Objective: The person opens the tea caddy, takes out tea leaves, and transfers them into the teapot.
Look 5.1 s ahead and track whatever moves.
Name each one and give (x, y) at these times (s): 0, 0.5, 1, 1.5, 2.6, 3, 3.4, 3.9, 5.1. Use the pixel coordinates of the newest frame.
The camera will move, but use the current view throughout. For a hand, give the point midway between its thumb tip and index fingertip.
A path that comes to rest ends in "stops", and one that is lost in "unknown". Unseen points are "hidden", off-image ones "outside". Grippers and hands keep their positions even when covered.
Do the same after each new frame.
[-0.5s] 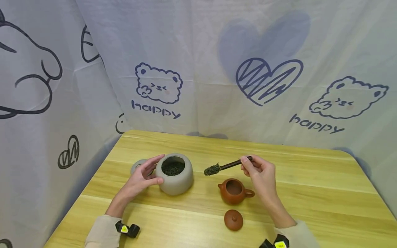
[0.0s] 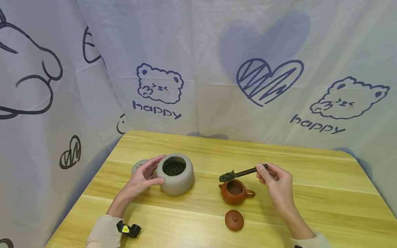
dark wooden tea scoop: (243, 173) (252, 179) (253, 180) (250, 181) (250, 179) (247, 173) (236, 167) (214, 160) (187, 159)
scoopful of green tea leaves: (228, 176) (236, 182) (237, 184) (236, 186) (235, 189) stops
right hand: (253, 164) (260, 170) (260, 172) (257, 173) (256, 173) (254, 168) (245, 161) (223, 154) (186, 154)

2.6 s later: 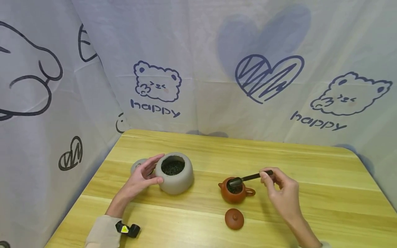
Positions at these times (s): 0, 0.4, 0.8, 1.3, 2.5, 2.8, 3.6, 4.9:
dark wooden tea scoop: (250, 178) (247, 171) (236, 165) (213, 159) (186, 158) (184, 159) stops
right hand: (256, 172) (254, 166) (244, 160) (222, 153) (184, 153) (182, 156) (182, 157) (189, 155)

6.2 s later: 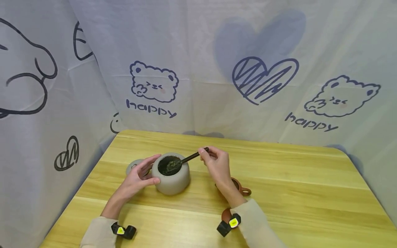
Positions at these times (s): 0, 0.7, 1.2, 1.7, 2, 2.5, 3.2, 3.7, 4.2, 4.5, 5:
dark wooden tea scoop: (189, 158) (202, 156) (210, 159) (224, 163) (232, 166) (244, 174) (249, 177) (246, 179) stops
scoopful of green tea leaves: (174, 165) (187, 162) (196, 163) (209, 167) (218, 171) (229, 178) (234, 181) (232, 185) (231, 187) stops
right hand: (198, 150) (211, 148) (219, 151) (233, 155) (242, 159) (252, 166) (257, 168) (252, 170) (249, 171) (248, 172) (247, 174)

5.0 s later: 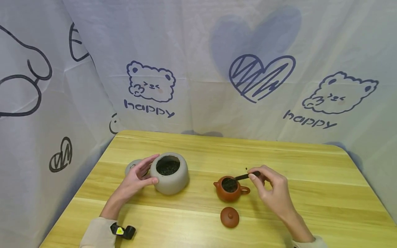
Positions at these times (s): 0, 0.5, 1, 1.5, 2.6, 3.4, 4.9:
dark wooden tea scoop: (243, 177) (254, 170) (268, 168) (281, 170) (280, 179) stops
right hand: (245, 172) (259, 165) (275, 161) (286, 168) (282, 189) (279, 192) (266, 176)

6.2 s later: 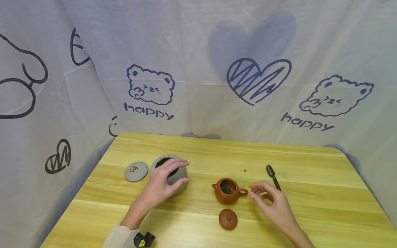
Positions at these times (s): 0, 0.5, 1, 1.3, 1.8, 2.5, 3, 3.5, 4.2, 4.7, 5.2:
red clay teapot lid: (228, 219) (228, 219) (228, 219) (228, 219) (227, 219) (226, 219) (229, 212) (231, 198) (230, 187) stops
left hand: (188, 169) (201, 175) (210, 180) (212, 181) stops
right hand: (245, 187) (238, 192) (229, 200) (224, 207) (222, 212) (221, 212) (225, 205) (227, 191) (226, 181) (225, 179) (224, 179)

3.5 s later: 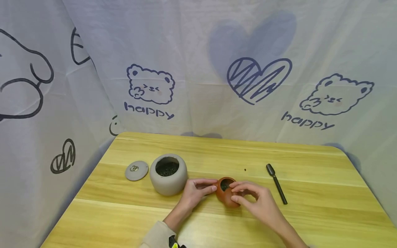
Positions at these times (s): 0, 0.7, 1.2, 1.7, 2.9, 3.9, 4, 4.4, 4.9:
red clay teapot lid: (232, 197) (230, 187) stops
left hand: (215, 181) (215, 181) (215, 181) (215, 181) (215, 181) (214, 180) (214, 179) (213, 174) (204, 166)
right hand: (228, 191) (227, 181) (225, 179) (224, 178) (224, 180) (225, 179) (225, 178) (227, 175) (225, 169)

